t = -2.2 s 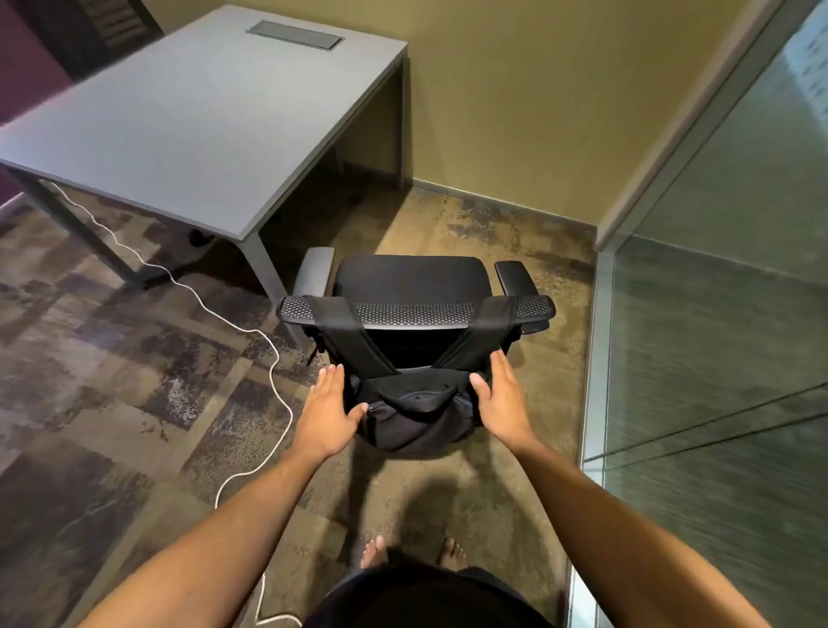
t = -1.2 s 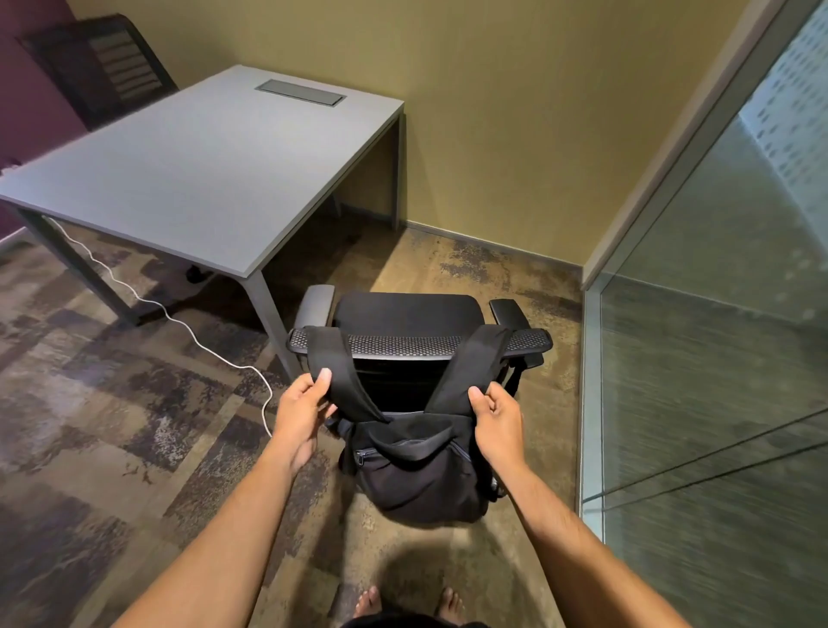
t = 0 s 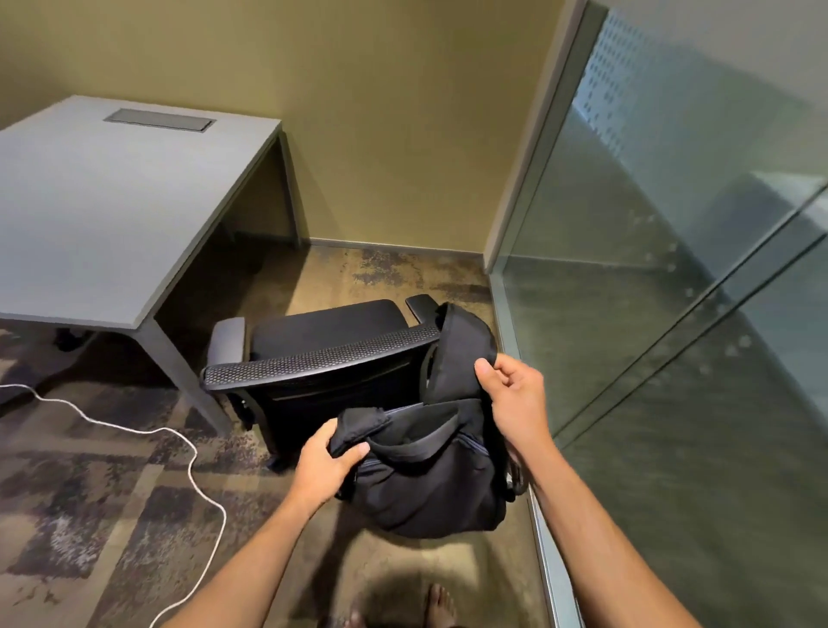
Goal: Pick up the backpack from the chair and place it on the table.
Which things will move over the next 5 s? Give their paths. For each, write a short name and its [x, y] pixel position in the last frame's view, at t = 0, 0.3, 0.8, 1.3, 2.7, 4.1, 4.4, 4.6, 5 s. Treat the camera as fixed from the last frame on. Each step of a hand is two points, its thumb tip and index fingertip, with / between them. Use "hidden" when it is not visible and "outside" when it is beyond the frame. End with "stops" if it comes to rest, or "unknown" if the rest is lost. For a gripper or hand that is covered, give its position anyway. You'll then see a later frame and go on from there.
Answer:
black backpack: [427, 464] [478, 475] [564, 449] [594, 383] [530, 206] [435, 127] [415, 117] [400, 113] [360, 101]
left hand: [363, 452]/[358, 426] [409, 437]/[419, 430] [525, 384]/[511, 402] [561, 308]/[546, 325] [497, 157]/[496, 167] [403, 104]/[404, 107] [382, 98]/[384, 98] [366, 97]/[369, 93] [322, 72]/[320, 85]
right hand: [476, 364]/[504, 390] [551, 368]/[580, 398] [681, 378]/[678, 386] [659, 353]/[664, 340] [569, 165]/[569, 164] [445, 94]/[445, 94] [417, 86]/[418, 84] [396, 81]/[398, 79] [351, 63]/[353, 62]

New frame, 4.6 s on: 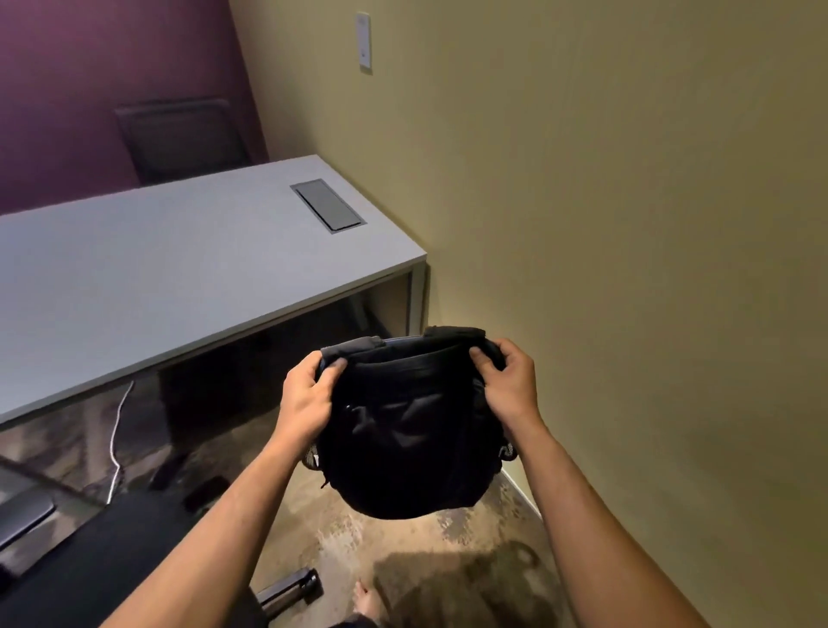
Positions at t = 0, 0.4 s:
black backpack: [409, 423] [368, 342]
left hand: [342, 359]/[352, 356] [301, 276]/[306, 290]
right hand: [471, 349]/[471, 350] [419, 267]/[419, 268]

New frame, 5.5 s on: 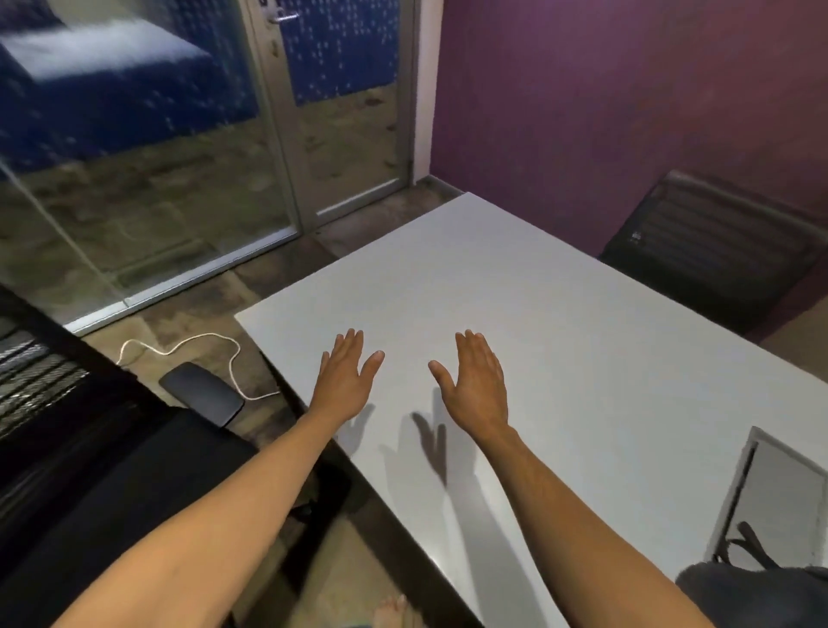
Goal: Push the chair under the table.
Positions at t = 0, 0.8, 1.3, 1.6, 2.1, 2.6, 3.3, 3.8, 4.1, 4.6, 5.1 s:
left hand: [378, 352]/[358, 329] outside outside outside unknown
right hand: [436, 358]/[463, 331] [106, 531]/[121, 463] outside outside outside outside outside outside outside outside outside

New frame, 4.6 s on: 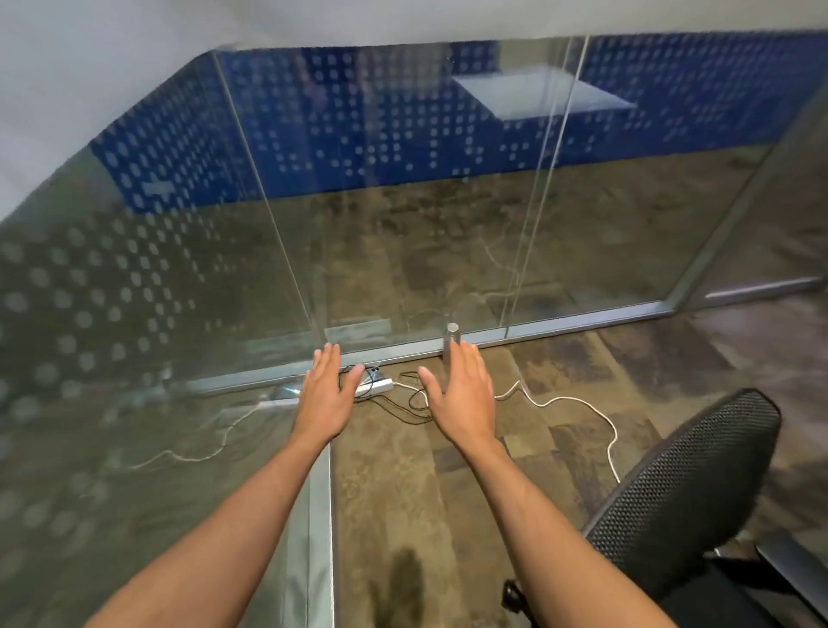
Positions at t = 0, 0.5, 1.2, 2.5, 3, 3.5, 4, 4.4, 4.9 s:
black mesh office chair with armrests: [699, 544] [699, 544] [699, 544] [699, 544] [699, 544] [759, 575] outside outside outside
left hand: [358, 365]/[333, 343] [428, 294]/[411, 277] [646, 317]/[641, 293] [779, 454]/[813, 479] [802, 477]/outside outside/[795, 524] outside outside outside
right hand: [424, 368]/[455, 343] [509, 312]/[546, 305] [705, 344]/[764, 355] [710, 533]/outside [721, 545]/[743, 622] [775, 614]/outside outside outside outside

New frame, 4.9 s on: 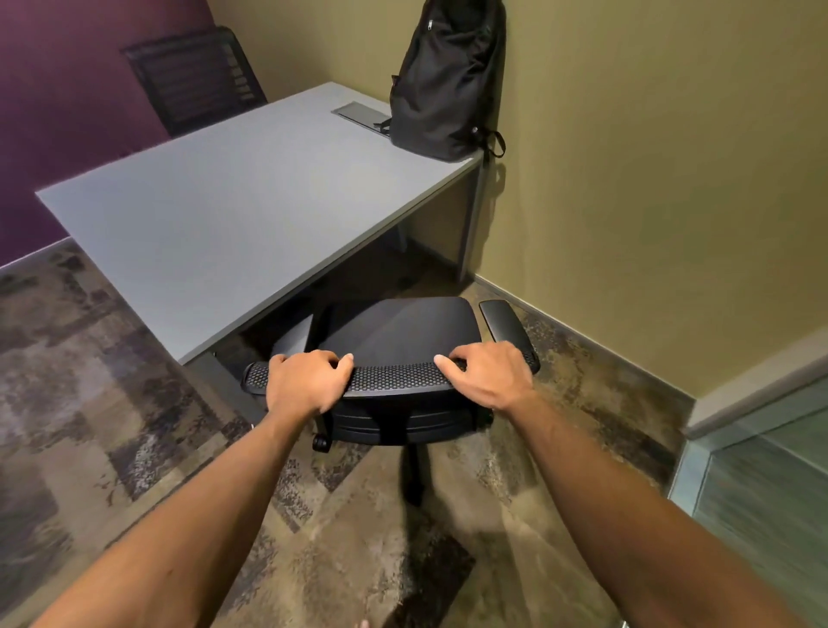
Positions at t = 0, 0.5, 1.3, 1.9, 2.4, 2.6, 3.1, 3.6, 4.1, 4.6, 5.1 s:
black mesh office chair with armrests: [395, 373] [414, 328] [449, 269] [463, 244] [454, 225] [448, 219] [446, 210] [454, 195] [441, 186] stops
left hand: [346, 350]/[336, 382] [376, 299]/[372, 331] [429, 243]/[421, 272] [435, 231]/[426, 255] [429, 208]/[419, 232] [425, 200]/[416, 226] [418, 190]/[412, 218] [429, 182]/[424, 209] [409, 175]/[405, 200] [398, 176]/[395, 202] [406, 171]/[376, 172]
right hand: [437, 355]/[456, 364] [460, 290]/[475, 303] [488, 222]/[501, 235] [493, 199]/[512, 208] [481, 179]/[494, 191] [475, 173]/[487, 188] [463, 164]/[477, 177] [467, 149]/[476, 163] [453, 148]/[469, 160] [445, 148]/[458, 162] [446, 143]/[441, 146]

